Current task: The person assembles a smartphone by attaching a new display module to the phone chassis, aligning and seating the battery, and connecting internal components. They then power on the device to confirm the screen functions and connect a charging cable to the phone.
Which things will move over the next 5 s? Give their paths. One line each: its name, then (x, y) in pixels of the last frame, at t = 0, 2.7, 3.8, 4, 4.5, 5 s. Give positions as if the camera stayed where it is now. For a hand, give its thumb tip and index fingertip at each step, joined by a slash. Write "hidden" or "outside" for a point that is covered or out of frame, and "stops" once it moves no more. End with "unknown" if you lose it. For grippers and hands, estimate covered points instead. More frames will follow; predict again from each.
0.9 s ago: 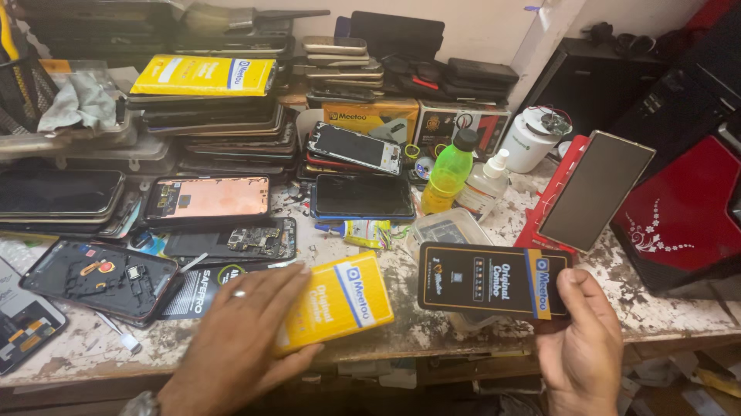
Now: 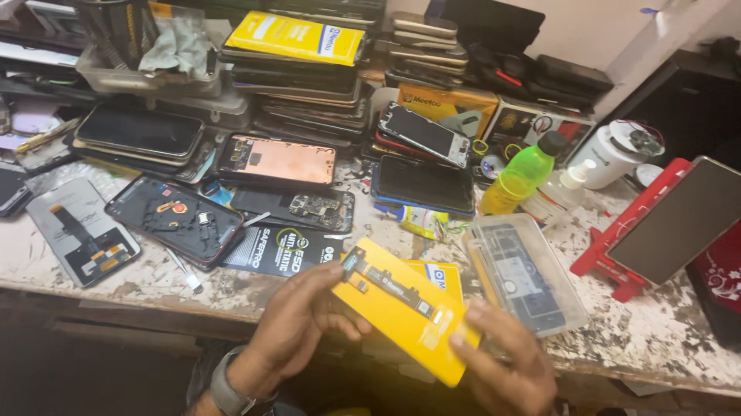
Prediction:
new display module with yellow backing: (405, 311) (267, 364) stops
phone back cover holding small parts: (175, 220) (175, 220) (138, 262) (134, 248) (239, 221) (241, 191)
left hand: (332, 267)/(359, 271) outside (72, 297)/(129, 223) (79, 287)/(132, 214) (187, 244)/(234, 200) (194, 215)/(234, 166)

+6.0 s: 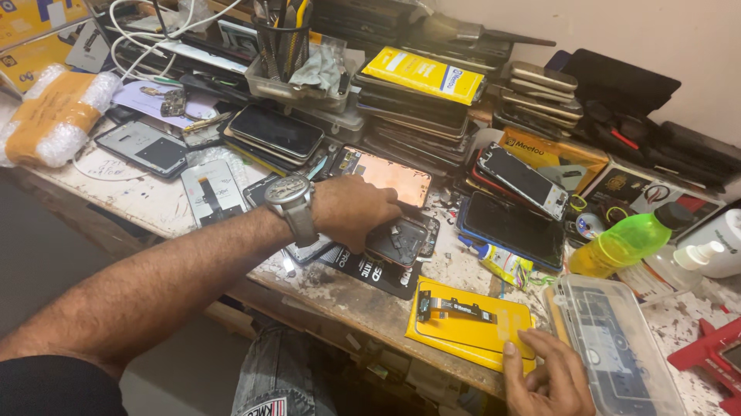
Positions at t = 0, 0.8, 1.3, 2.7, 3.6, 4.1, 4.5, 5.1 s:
new display module with yellow backing: (475, 320) (475, 320) (475, 320) (475, 320) (475, 320) (470, 324) (470, 297) (499, 261)
phone back cover holding small parts: (391, 238) (389, 223) (369, 219) stops
phone chassis with circuit board: (284, 220) (284, 220) (298, 225) (352, 293) (358, 362) (347, 362) (355, 350) (332, 325)
left hand: (357, 248)/(386, 220) (354, 239)/(374, 200) (263, 233)/(307, 194) (366, 345)/(364, 251) outside/(354, 318) outside/(368, 343) outside/(356, 337) (310, 360)/(354, 310)
right hand: (509, 351)/(524, 337) (502, 345)/(516, 333) (514, 345)/(529, 336) (453, 347)/(448, 305) (504, 368)/(514, 318) (533, 359)/(526, 308) (516, 363)/(506, 288) (565, 327)/(566, 246)

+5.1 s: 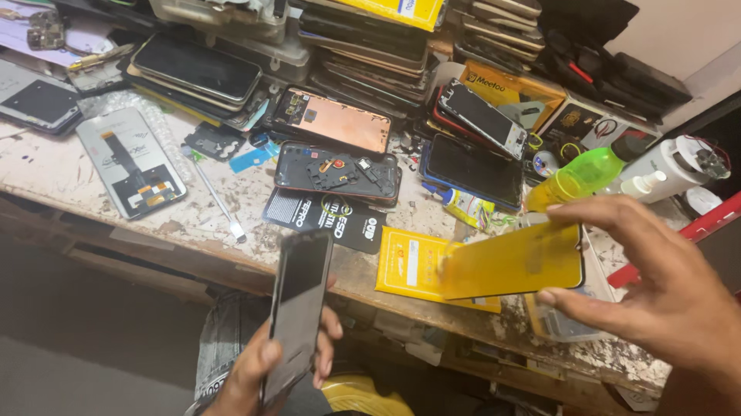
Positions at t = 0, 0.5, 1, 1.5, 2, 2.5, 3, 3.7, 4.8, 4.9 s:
new display module with yellow backing: (513, 261) (503, 259) (533, 254) (581, 348) (586, 360) (583, 352) (517, 323) (498, 316) (439, 270) (446, 271)
phone chassis with circuit board: (296, 314) (307, 286) (317, 284) (315, 276) (319, 274) (329, 278) (376, 283) (395, 289) (384, 267) (382, 271)
left hand: (277, 345)/(328, 285) (258, 278)/(351, 259) (267, 272)/(351, 255) (281, 285)/(338, 252) (292, 295)/(345, 251) (318, 311)/(350, 251) (380, 353)/(377, 247) (388, 362)/(399, 260) (398, 308)/(401, 225) (397, 308)/(402, 225)
right hand: (551, 299)/(558, 213) (501, 290)/(546, 189) (489, 304)/(533, 230) (523, 389)/(565, 295) (525, 412)/(520, 336) (519, 414)/(517, 332) (467, 381)/(526, 277) (453, 383)/(506, 274) (427, 337)/(454, 244) (433, 338)/(461, 245)

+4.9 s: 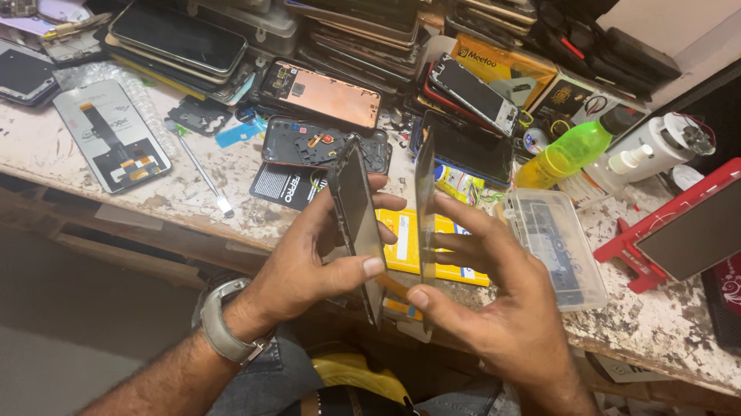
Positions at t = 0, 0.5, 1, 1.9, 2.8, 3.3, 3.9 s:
new display module with yellow backing: (426, 225) (439, 230) (461, 223) (468, 228) (454, 230) (425, 238) (389, 255)
phone chassis with circuit board: (359, 228) (366, 228) (358, 234) (350, 230) (365, 238) (369, 242) (377, 255)
left hand: (375, 265)/(379, 179) (381, 270)/(389, 182) (371, 271)/(381, 188) (365, 279)/(371, 186) (378, 302)/(388, 186) (379, 302)/(389, 192) (387, 326)/(408, 236)
right hand: (413, 293)/(441, 197) (421, 291)/(459, 196) (434, 278)/(484, 188) (435, 293)/(499, 204) (424, 303)/(487, 204) (402, 312)/(450, 217) (390, 337)/(404, 257)

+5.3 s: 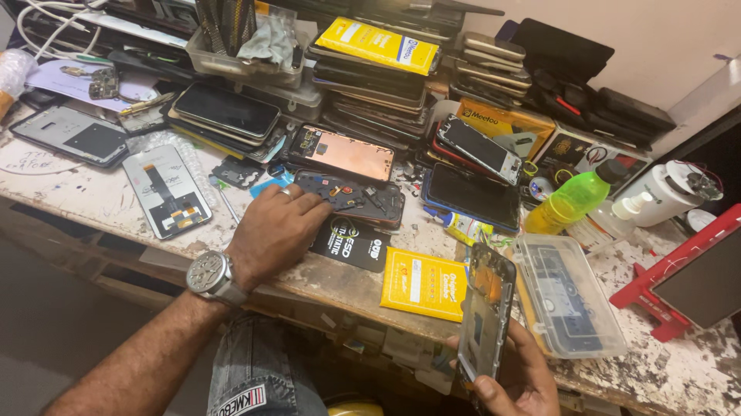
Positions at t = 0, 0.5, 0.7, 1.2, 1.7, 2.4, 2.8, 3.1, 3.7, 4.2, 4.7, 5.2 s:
new display module with yellow backing: hidden (486, 288) (474, 294) (449, 289) (473, 288) (473, 288) (473, 288) (473, 288) (473, 288) (480, 305) (489, 294) hidden
phone back cover holding small parts: (350, 199) (355, 204) (361, 200) (385, 152) (383, 173) (379, 176) (344, 207) (342, 212) (367, 239) stops
phone chassis with circuit board: (486, 314) (484, 288) (474, 297) (449, 293) hidden hidden hidden hidden hidden hidden hidden (428, 289)
silver battery with yellow edges: hidden hidden hidden hidden hidden (406, 233) (518, 253) (518, 252) (570, 272) (573, 282) (587, 287) (511, 310)
left hand: (313, 220)/(325, 207) (313, 223)/(327, 208) (319, 220)/(331, 203) (331, 167)/(349, 156) (332, 202)/(353, 183) (329, 200)/(346, 190) (303, 232)/(316, 217) (305, 236)/(312, 225) (450, 350)/(451, 322) (489, 340)/(487, 334) (487, 332)/(486, 309) (434, 289)/(456, 260)
right hand: (482, 375)/(500, 315) (470, 347)/(500, 290) (458, 334)/(484, 276) (435, 314)/(462, 254) (419, 220)/(419, 184) (424, 258)/(434, 215) (527, 286)/(546, 248) (525, 284)/(542, 253) (534, 307)/(563, 272) (528, 320)/(562, 280) (529, 329)/(578, 290) (466, 372)/(510, 314)

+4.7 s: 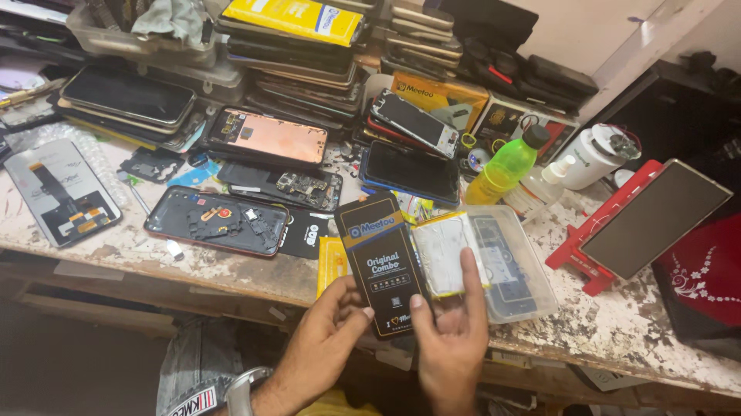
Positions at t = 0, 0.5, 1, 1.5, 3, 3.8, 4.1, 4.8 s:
phone chassis with circuit board: hidden (292, 272) (315, 289) (310, 291) (318, 289) stops
silver battery with yellow edges: (449, 254) (349, 293) (412, 261) (372, 271) stops
left hand: (371, 308)/(375, 283) (289, 274)/(332, 235) (264, 256)/(348, 244) (258, 248)/(347, 249) (276, 247)/(351, 257) (275, 248)/(350, 256) (279, 246)/(352, 261) (281, 245)/(354, 253)
right hand: (414, 300)/(463, 253) (335, 359)/(378, 290) (435, 264)/(445, 233) (410, 283)/(414, 265) (340, 373)/(342, 351) (337, 375)/(344, 344) (337, 376)/(342, 346) (340, 369)/(350, 337)

